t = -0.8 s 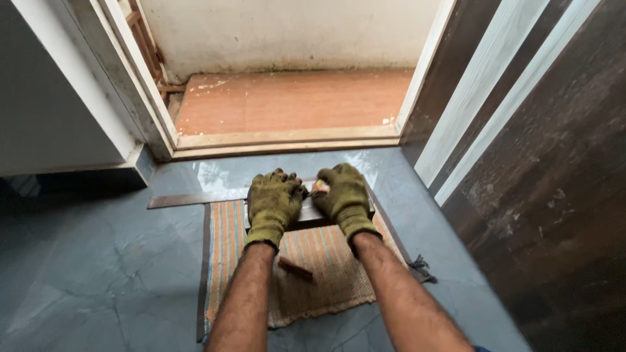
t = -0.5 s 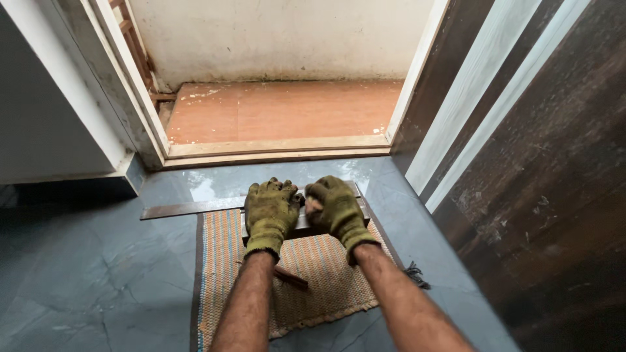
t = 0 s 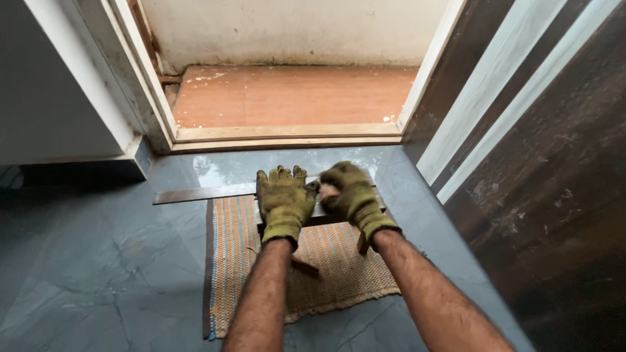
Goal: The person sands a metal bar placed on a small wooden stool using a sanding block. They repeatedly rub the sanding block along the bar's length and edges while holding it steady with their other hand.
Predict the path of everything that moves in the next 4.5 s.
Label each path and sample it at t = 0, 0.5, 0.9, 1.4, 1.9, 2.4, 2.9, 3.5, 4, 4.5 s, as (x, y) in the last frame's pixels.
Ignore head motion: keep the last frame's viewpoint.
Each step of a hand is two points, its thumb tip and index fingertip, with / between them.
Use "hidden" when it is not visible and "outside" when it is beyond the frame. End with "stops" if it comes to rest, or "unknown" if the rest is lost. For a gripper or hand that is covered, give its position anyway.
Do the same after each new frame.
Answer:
small sanding block: (328, 192) (336, 194) (327, 199) (328, 195) (336, 187) (327, 196) (323, 199) (327, 194) (328, 195) (325, 207)
right hand: (327, 193)/(327, 178) (334, 195)/(333, 178) (334, 203)/(328, 182) (328, 196)/(328, 182) (327, 194)/(331, 170) (326, 200)/(324, 192) (325, 197)/(320, 184) (321, 204)/(326, 183) (326, 205)/(323, 186) (318, 216)/(320, 193)

